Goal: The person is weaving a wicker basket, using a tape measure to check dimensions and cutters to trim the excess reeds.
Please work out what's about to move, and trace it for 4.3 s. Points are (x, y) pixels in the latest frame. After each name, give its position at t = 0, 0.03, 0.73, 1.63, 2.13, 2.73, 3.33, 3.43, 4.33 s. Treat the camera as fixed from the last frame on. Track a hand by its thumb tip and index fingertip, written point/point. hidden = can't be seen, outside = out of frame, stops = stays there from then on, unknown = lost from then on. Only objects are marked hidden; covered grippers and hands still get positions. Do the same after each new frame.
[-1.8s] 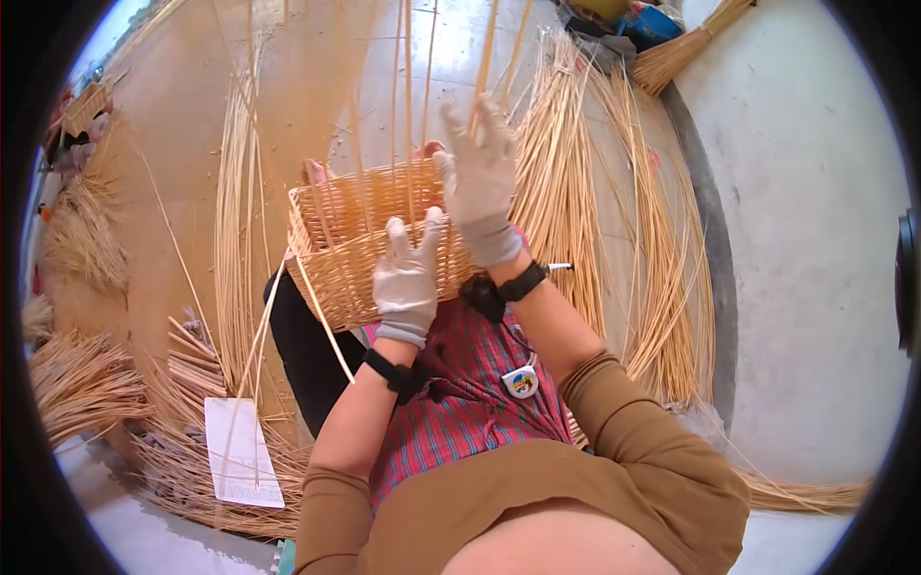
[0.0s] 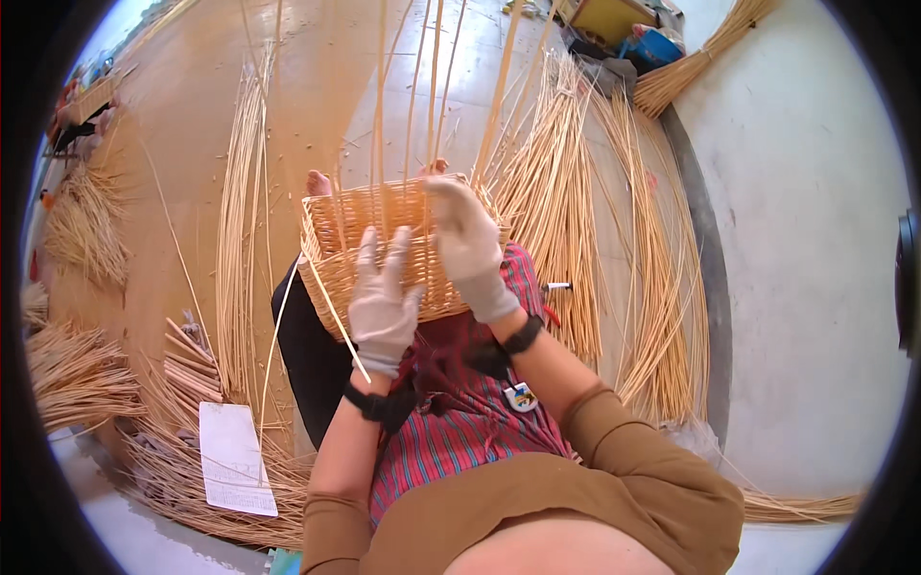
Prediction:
weaving reed strand: (337, 319) (337, 319) (327, 316) (382, 291) (417, 229) (400, 335) (374, 329) (373, 335) (267, 351)
left hand: (401, 281)/(388, 255) (414, 278)/(405, 240) (324, 279)/(307, 261) (302, 258)/(299, 247) (314, 240)/(314, 236) (336, 277)/(324, 254) (377, 293)/(367, 236) (372, 290)/(369, 238) (337, 277)/(313, 238)
right hand: (448, 205)/(440, 187) (434, 189)/(425, 162) (334, 361)/(313, 338) (224, 267)/(220, 262) (270, 216)/(253, 203) (411, 304)/(390, 294) (383, 186)/(373, 163) (384, 215)/(373, 177) (275, 338)/(269, 327)

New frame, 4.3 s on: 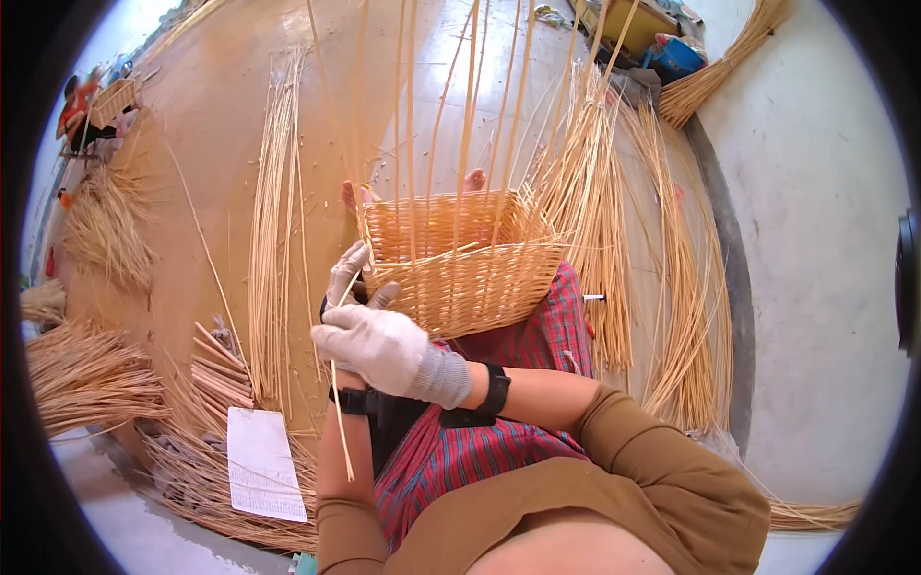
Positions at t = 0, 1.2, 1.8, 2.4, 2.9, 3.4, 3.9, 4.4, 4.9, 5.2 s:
wicker basket: (458, 263) (449, 267) (439, 275) (443, 292) (451, 282) (455, 270) (445, 268) (452, 272) stops
small blue and white tape measure: (565, 406) (565, 406) (565, 406) (565, 406) (565, 406) (572, 398) (547, 377) (525, 380) (476, 379) (492, 363)
weaving reed strand: (334, 367) (434, 248) hidden hidden hidden hidden hidden hidden hidden hidden
left hand: (391, 289)/(367, 251) (361, 272)/(384, 255) (358, 257)/(354, 228) (389, 285)/(396, 232) (401, 281)/(402, 229) (457, 263)/(457, 233) (472, 235)/(477, 206) (540, 385)/(522, 352) (468, 339)/(478, 350) (479, 319)/(493, 335)
right hand: (334, 351)/(327, 340) (480, 236)/(470, 216) (521, 287)/(533, 265) (416, 266)/(426, 220) (437, 264)/(445, 221) (562, 426)/(548, 407) (534, 403)/(529, 359) (520, 405)/(520, 381) (579, 330)/(590, 317) (567, 348)/(582, 333)

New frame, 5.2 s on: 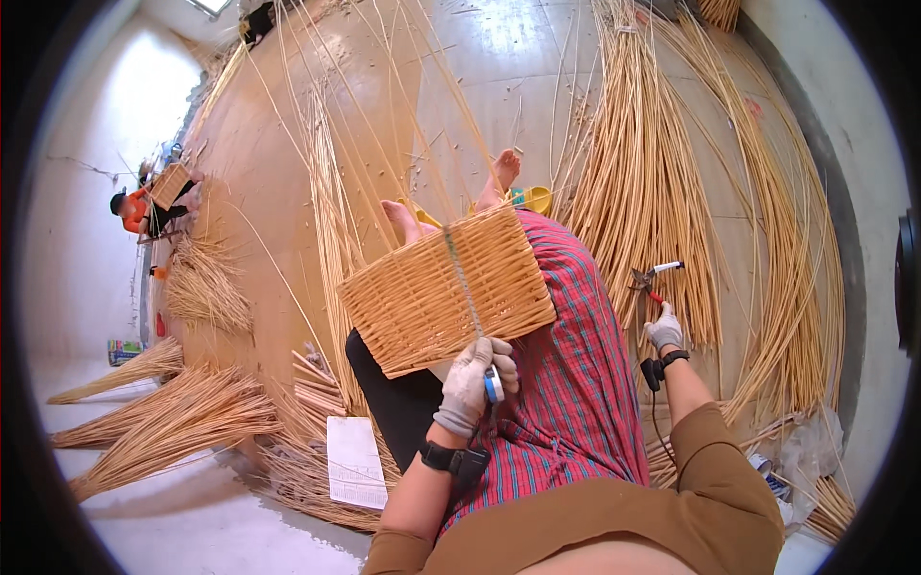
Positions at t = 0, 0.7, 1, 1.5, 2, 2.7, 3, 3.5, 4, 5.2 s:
small blue and white tape measure: (494, 384) (526, 388) (523, 383) (522, 376) (501, 383) (476, 396) (471, 397) (473, 397) hidden hidden
red-handled cutters: (649, 290) (646, 292) (661, 300) (619, 358) (609, 314) (611, 290) (613, 286) (609, 290) (432, 266) (391, 208)
left hand: (481, 337)/(503, 349) (507, 348)/(529, 355) (510, 343)/(523, 337) (504, 335)/(524, 338) (488, 343)/(498, 344) (461, 356)/(481, 361) (455, 357)/(474, 363) (459, 356)/(472, 360) (342, 285)/(337, 274) (379, 275)/(372, 268)
right hand: (648, 325)/(664, 303) (657, 310)/(660, 306) (666, 312)/(670, 312) (633, 345)/(633, 315) (604, 315)/(600, 288) (608, 300)/(613, 283) (610, 296)/(614, 279) (614, 292)/(617, 278) (504, 249)/(487, 202) (429, 171)/(404, 168)

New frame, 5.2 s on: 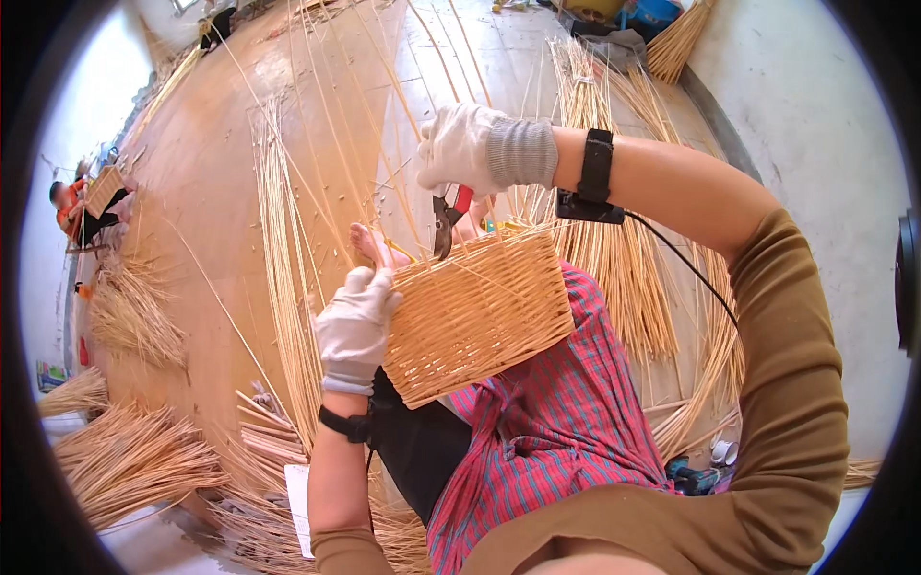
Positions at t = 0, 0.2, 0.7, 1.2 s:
red-handled cutters: (449, 218) (439, 231) (434, 236) (479, 212)
left hand: (397, 296)/(386, 289) (409, 282)/(395, 289) (404, 283)/(393, 290) (440, 268)/(425, 270)
right hand: (468, 189)/(443, 183) (460, 196)/(433, 193) (443, 203)/(441, 198) (486, 174)/(480, 171)

